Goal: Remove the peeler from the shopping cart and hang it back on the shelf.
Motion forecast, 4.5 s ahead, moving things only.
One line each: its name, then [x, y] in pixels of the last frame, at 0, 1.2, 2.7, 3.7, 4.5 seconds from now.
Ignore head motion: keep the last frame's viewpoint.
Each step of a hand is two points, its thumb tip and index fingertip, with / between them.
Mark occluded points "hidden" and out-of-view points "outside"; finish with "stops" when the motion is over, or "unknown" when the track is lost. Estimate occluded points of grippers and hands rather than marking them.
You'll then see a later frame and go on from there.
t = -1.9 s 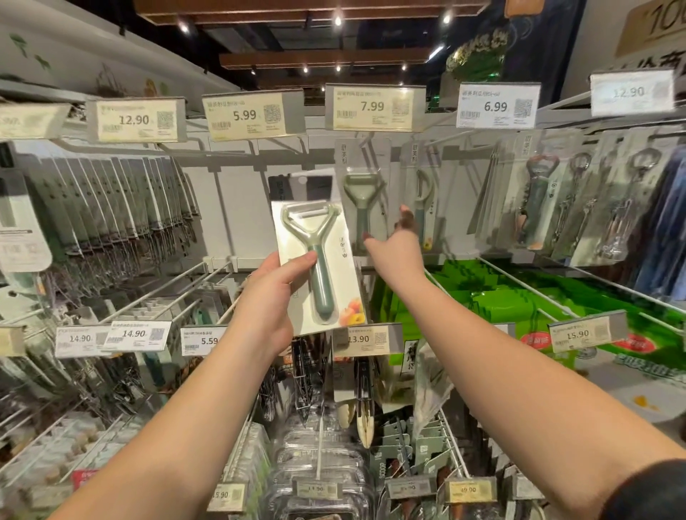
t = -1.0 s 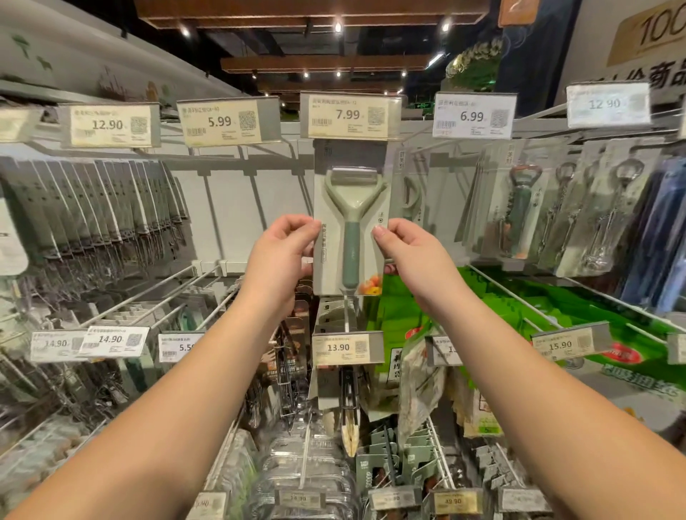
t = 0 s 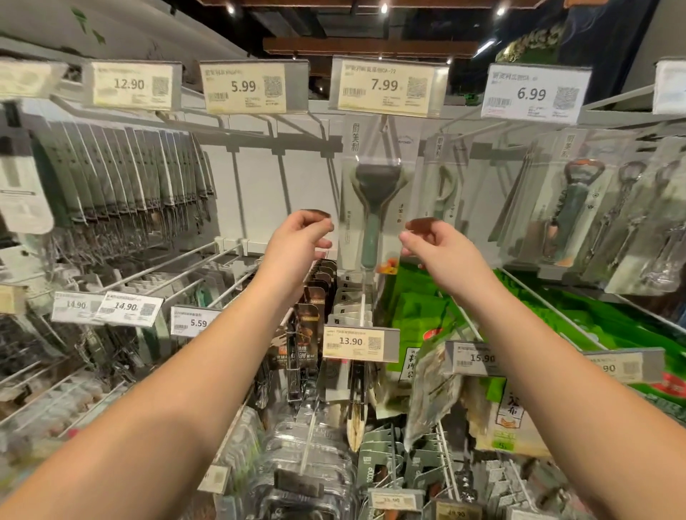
left hand: [327, 223]/[330, 220] outside outside outside outside
right hand: [401, 230]/[405, 226] outside outside outside outside

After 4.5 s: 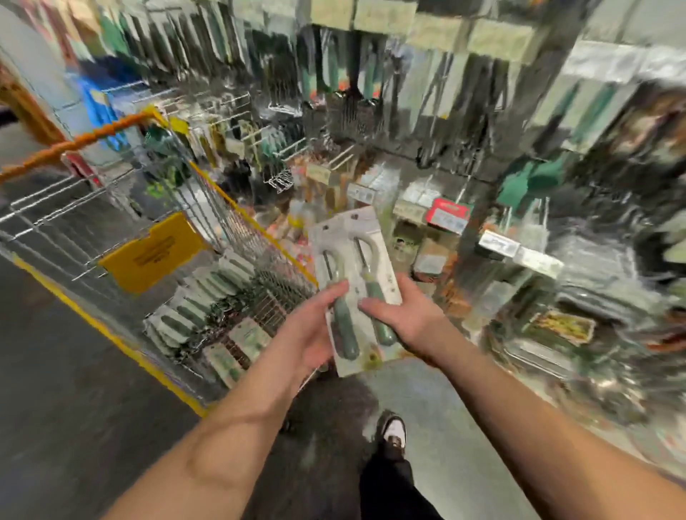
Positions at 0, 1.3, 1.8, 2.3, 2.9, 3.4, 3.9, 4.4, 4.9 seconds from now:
packaged green straight peeler: [374, 285] hidden hidden outside outside outside outside hidden hidden
packaged green straight peeler: [338, 297] outside outside outside outside outside outside outside outside
left hand: [351, 288]/[364, 288] outside outside outside outside outside outside outside outside
right hand: [361, 303]/[376, 289] outside outside outside outside outside outside outside outside

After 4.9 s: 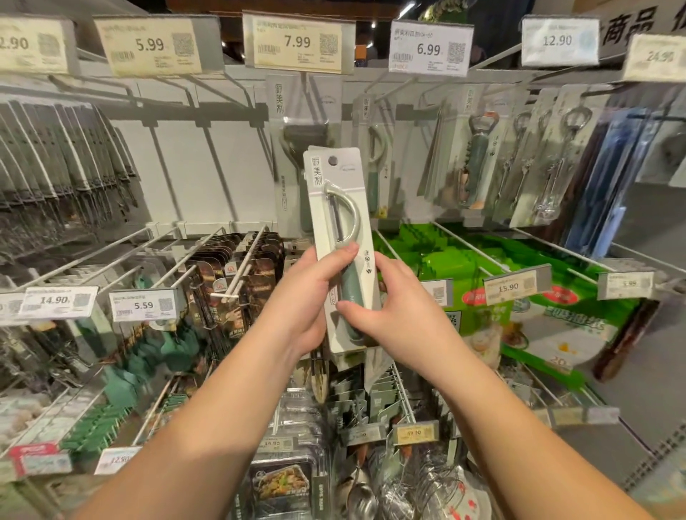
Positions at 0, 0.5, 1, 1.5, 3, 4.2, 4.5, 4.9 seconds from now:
packaged green straight peeler: [343, 249] [362, 242] [398, 214] [413, 174] [378, 161] [375, 141] stops
packaged green straight peeler: [340, 256] [326, 238] [332, 223] [327, 212] [323, 199] [410, 185] [409, 180] [415, 177]
left hand: [357, 247]/[361, 237] [359, 248]/[359, 232] [352, 236]/[344, 219] [343, 226]/[340, 211] [339, 216]/[334, 201] [397, 203]/[403, 206] [391, 202]/[401, 201] [392, 201]/[402, 190]
right hand: [337, 302]/[351, 249] [355, 274]/[358, 242] [386, 249]/[397, 236] [401, 204]/[433, 184] [367, 181]/[392, 176] [390, 244]/[419, 206] [391, 235]/[424, 196] [397, 231]/[428, 192]

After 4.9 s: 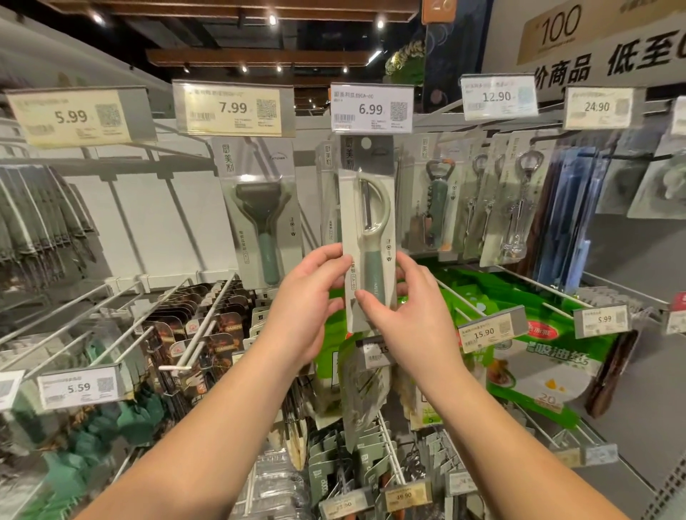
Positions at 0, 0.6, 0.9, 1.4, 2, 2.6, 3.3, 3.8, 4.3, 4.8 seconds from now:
packaged green straight peeler: [370, 234] [369, 226] [363, 220] [347, 208] [342, 208] stops
left hand: [351, 257]/[360, 245] [350, 253]/[358, 241] [354, 245]/[351, 238] [334, 231]/[352, 238] [326, 228]/[334, 239] [317, 335]/[329, 335] unknown
right hand: [358, 288]/[389, 243] [359, 273]/[394, 229] [356, 268]/[390, 230] [342, 248]/[357, 230] [335, 250]/[366, 220] [366, 335]/[370, 307] outside unknown

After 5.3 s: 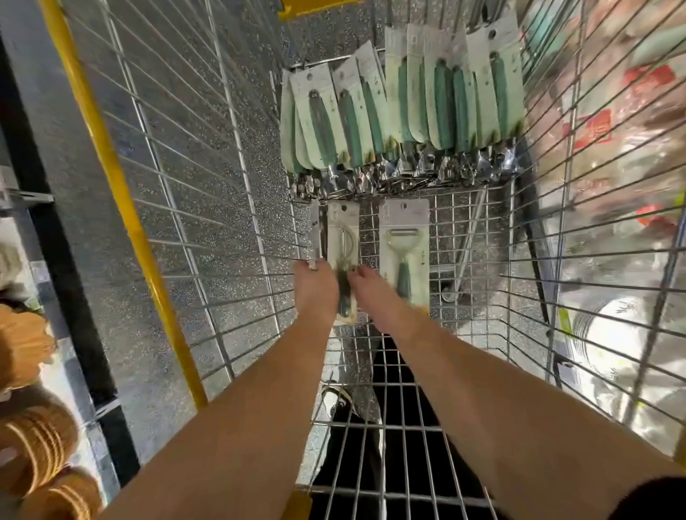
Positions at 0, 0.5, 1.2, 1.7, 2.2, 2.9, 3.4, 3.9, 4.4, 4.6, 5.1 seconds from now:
packaged green straight peeler: [343, 257] [349, 266] [409, 253] [409, 274] [458, 389] hidden hidden hidden hidden hidden hidden
packaged green straight peeler: [316, 241] [316, 242] [376, 259] [368, 273] [356, 391] hidden hidden hidden hidden hidden hidden
packaged green Y-shaped peeler: [404, 255] [404, 255] [394, 239] [387, 226] [405, 240] hidden hidden hidden hidden hidden hidden
left hand: [321, 263]/[313, 267] [332, 265]/[332, 269] [399, 269]/[399, 274] [393, 280]/[389, 287] [381, 393]/[421, 389] unknown
right hand: [350, 277]/[352, 279] [351, 268]/[354, 274] [403, 262]/[417, 262] [393, 281]/[403, 286] [428, 420]/[447, 363] unknown

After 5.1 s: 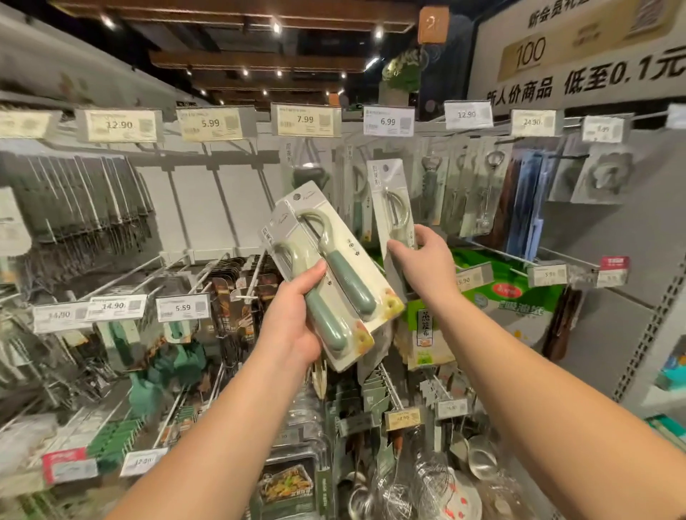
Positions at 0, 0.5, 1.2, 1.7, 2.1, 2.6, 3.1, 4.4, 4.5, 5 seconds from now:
packaged green straight peeler: [396, 227] [388, 197] [373, 186] [366, 187] [366, 188] [376, 187] [376, 187] hidden hidden hidden
packaged green straight peeler: [341, 257] [337, 240] [340, 231] [341, 228] [338, 234] [337, 252] [377, 259] [383, 200] [380, 198] [365, 194]
packaged green straight peeler: [314, 292] [310, 274] [318, 261] [318, 261] [315, 267] [312, 286] [315, 284] [310, 264] [312, 263] [306, 265]
packaged green Y-shaped peeler: [284, 225] [281, 209] [290, 201] [289, 200] [285, 205] [313, 236] [339, 264] [335, 243] [336, 243] [329, 244]
left hand: [332, 265]/[339, 264] [328, 245]/[332, 243] [333, 237]/[338, 236] [332, 234]/[336, 232] [329, 241]/[332, 237] [333, 268]/[319, 260] [335, 275]/[315, 263] [328, 253]/[316, 243] [329, 254]/[317, 242] [322, 257]/[308, 245]
right hand: [391, 239]/[398, 235] [380, 202]/[407, 190] [366, 201]/[381, 194] [358, 199]/[376, 193] [355, 199]/[384, 190] [333, 278]/[343, 230] [377, 279]/[387, 245] [376, 216]/[401, 190] [374, 215]/[398, 190] [362, 213]/[380, 193]

